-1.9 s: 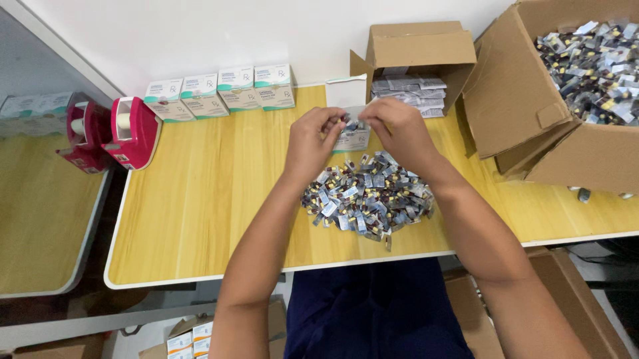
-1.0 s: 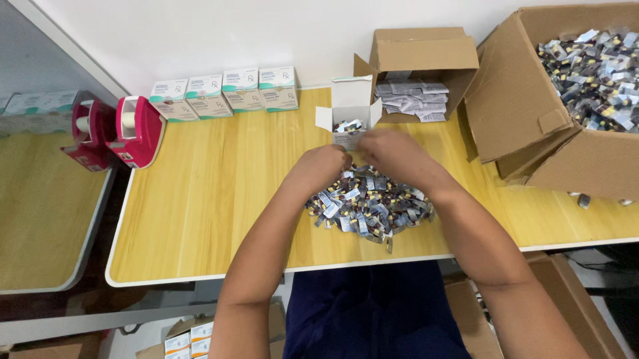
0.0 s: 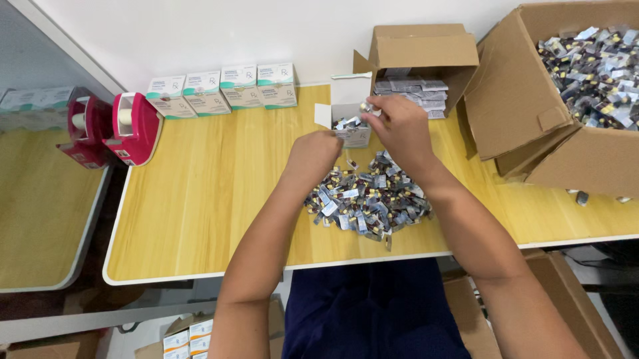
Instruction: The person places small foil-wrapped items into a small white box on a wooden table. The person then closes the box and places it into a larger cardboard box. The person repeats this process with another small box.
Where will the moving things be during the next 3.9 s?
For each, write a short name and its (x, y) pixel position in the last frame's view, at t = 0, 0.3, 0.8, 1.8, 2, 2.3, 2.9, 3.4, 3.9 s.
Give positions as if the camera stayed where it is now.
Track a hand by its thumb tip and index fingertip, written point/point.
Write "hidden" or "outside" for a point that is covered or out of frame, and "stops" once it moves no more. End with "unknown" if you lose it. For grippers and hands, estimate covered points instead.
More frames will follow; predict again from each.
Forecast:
foil-wrapped capsule: hidden hidden hidden (340, 139) (340, 105) hidden hidden hidden hidden
foil-wrapped capsule: hidden hidden hidden hidden hidden hidden (343, 151) (357, 116) hidden
left hand: (336, 151)/(334, 151) (324, 151)/(327, 150) (323, 111)/(331, 103) (336, 141)/(333, 139) (335, 109)/(336, 93) (333, 155)/(330, 153) (332, 156)/(331, 152) (327, 140)/(325, 140) (327, 162)/(326, 160)
right hand: (364, 117)/(370, 105) (348, 162)/(350, 155) (366, 138)/(364, 133) (363, 130)/(360, 112) (354, 153)/(349, 144) (345, 174)/(342, 168) (348, 163)/(347, 155) (354, 125)/(354, 114) (339, 181)/(337, 180)

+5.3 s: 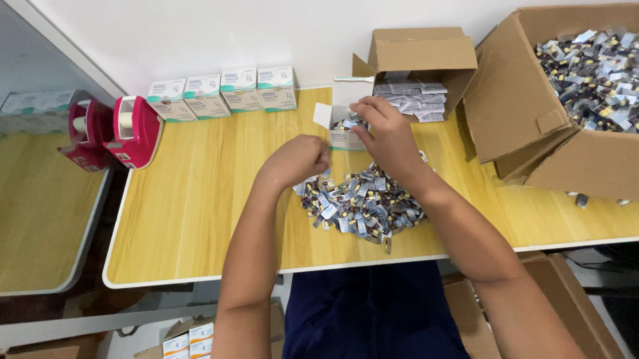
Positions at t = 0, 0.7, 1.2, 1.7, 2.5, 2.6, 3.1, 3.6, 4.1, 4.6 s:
foil-wrapped capsule: hidden hidden hidden hidden hidden hidden (359, 146) (349, 128) hidden hidden
left hand: (322, 165)/(318, 166) (350, 151)/(343, 147) (322, 127)/(317, 121) (333, 128)/(327, 128) (337, 193)/(334, 187) (338, 189)/(337, 182) (336, 173)/(336, 168) (345, 147)/(338, 146) (336, 121)/(331, 119) (343, 164)/(337, 161)
right hand: (354, 131)/(355, 114) (354, 149)/(358, 144) (398, 143)/(395, 132) (386, 158)/(380, 152) (363, 178)/(356, 170) (367, 175)/(357, 171) (380, 144)/(363, 141) (358, 129)/(351, 120) (360, 127)/(359, 120) (359, 178)/(359, 175)

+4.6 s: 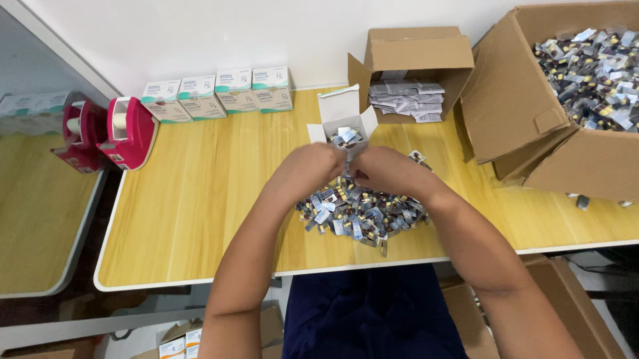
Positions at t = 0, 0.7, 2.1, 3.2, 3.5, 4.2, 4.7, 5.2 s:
foil-wrapped capsule: hidden hidden hidden (341, 173) (332, 119) hidden hidden hidden
left hand: (341, 168)/(336, 165) (332, 204)/(329, 192) (337, 176)/(334, 169) (330, 180)/(330, 174) (332, 126)/(326, 111) (339, 177)/(339, 179) (340, 140)/(336, 137) (336, 173)/(335, 176)
right hand: (358, 182)/(358, 178) (357, 200)/(345, 190) (364, 190)/(364, 185) (357, 148)/(357, 140) (360, 168)/(358, 165) (360, 157)/(357, 152) (363, 191)/(364, 184) (366, 192)/(364, 179)

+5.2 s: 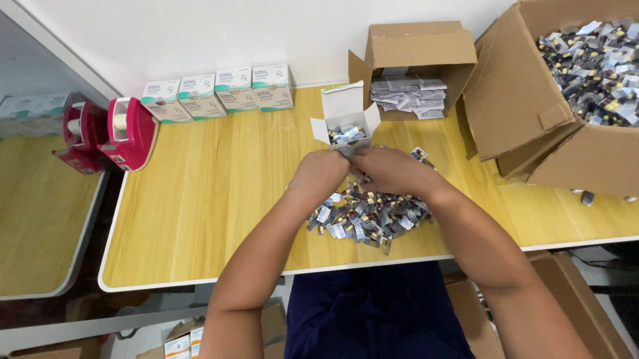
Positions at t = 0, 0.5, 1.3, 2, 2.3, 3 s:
left hand: (335, 171)/(334, 173) (336, 130)/(330, 128) (320, 167)/(323, 167) (337, 123)/(334, 106) (333, 172)/(327, 171) (328, 124)/(326, 117)
right hand: (366, 189)/(364, 175) (356, 143)/(357, 129) (352, 179)/(351, 181) (361, 189)/(359, 184) (359, 177)/(357, 174) (352, 196)/(356, 187)

